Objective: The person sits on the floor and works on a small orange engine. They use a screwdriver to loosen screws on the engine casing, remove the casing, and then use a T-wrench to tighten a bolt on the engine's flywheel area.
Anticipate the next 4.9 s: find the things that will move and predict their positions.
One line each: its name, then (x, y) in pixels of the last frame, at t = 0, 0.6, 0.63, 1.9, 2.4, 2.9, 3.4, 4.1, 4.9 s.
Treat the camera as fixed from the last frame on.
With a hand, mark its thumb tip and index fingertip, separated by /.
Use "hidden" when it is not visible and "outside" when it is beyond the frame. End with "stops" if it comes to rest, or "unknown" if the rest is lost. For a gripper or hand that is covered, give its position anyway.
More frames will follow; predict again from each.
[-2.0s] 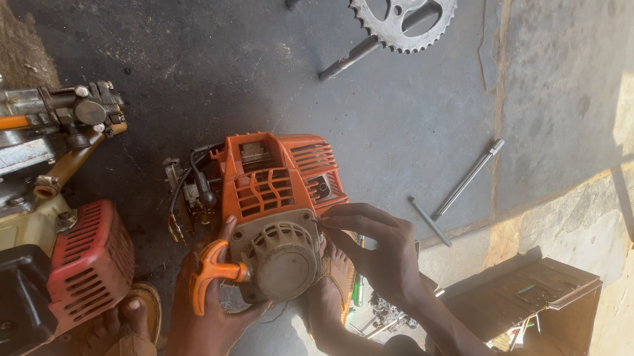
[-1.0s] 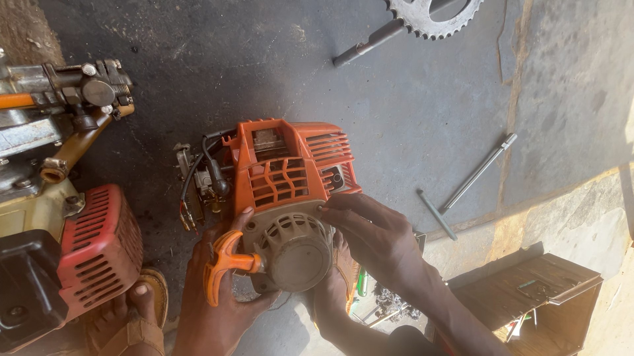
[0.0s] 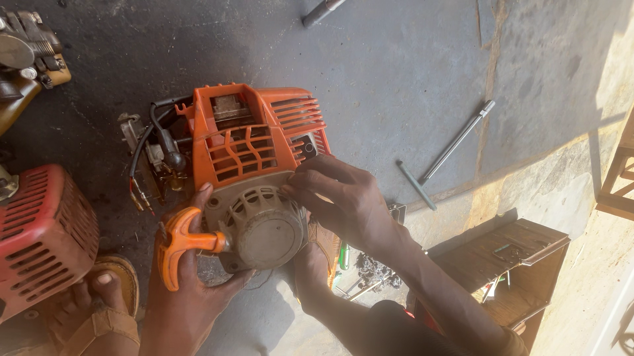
left hand: (257, 275)/(206, 187) (252, 268)/(195, 183) (252, 269)/(195, 184) (256, 276)/(194, 199) (253, 275)/(198, 207) (251, 272)/(198, 204) (251, 272)/(202, 206) (253, 273)/(198, 201) (251, 271)/(198, 189)
right hand: (289, 195)/(294, 183) (419, 185)/(417, 187) (418, 194)/(415, 196) (372, 218)/(377, 212) (317, 247)/(313, 240) (309, 255)/(303, 244) (309, 254)/(294, 242) (306, 254)/(297, 242) (416, 211)/(412, 214)

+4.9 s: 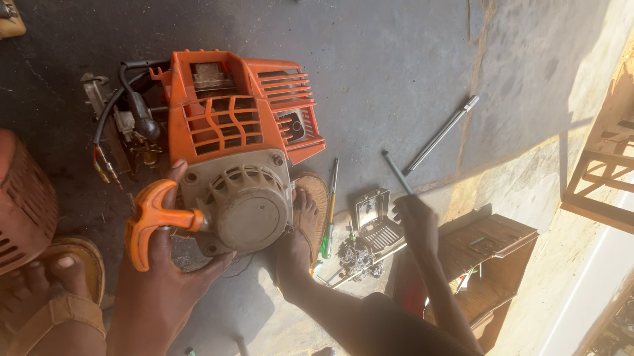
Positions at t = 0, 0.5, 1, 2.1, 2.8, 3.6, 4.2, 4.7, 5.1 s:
grey recoil starter cover with orange pull handle: (241, 204) (236, 205) (240, 204) (249, 203) (249, 211) (256, 211) (256, 207) (261, 192) (259, 185)
left hand: (235, 256)/(179, 168) (233, 254)/(173, 168) (238, 256)/(179, 176) (236, 260)/(185, 187) (235, 264)/(189, 186) (239, 256)/(208, 205) (237, 253)/(202, 193) (236, 249)/(198, 183) (232, 243)/(201, 200)
right hand: (400, 201)/(396, 203) (364, 204)/(368, 200) (365, 202)/(370, 199) (345, 165)/(332, 163) (225, 196)/(215, 176) (202, 198)/(196, 183) (205, 190)/(205, 178) (282, 276)/(242, 264) (218, 323)/(193, 296)

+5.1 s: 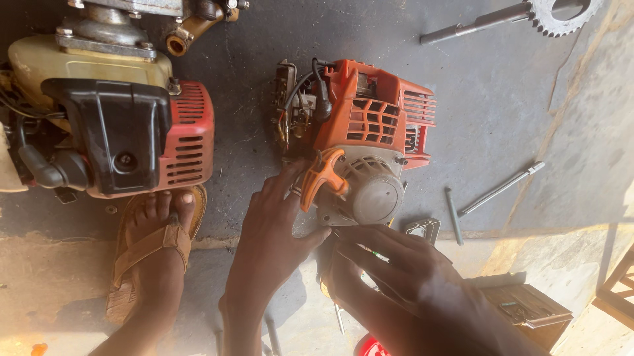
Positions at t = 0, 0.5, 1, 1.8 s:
grey recoil starter cover with orange pull handle: (365, 189) (372, 184) (374, 182) (379, 179)
left hand: (326, 233)/(311, 189) (327, 220)/(317, 168) stops
right hand: (350, 293)/(336, 265) (348, 237)/(342, 222) (349, 231)/(339, 219) (345, 230)/(335, 215)

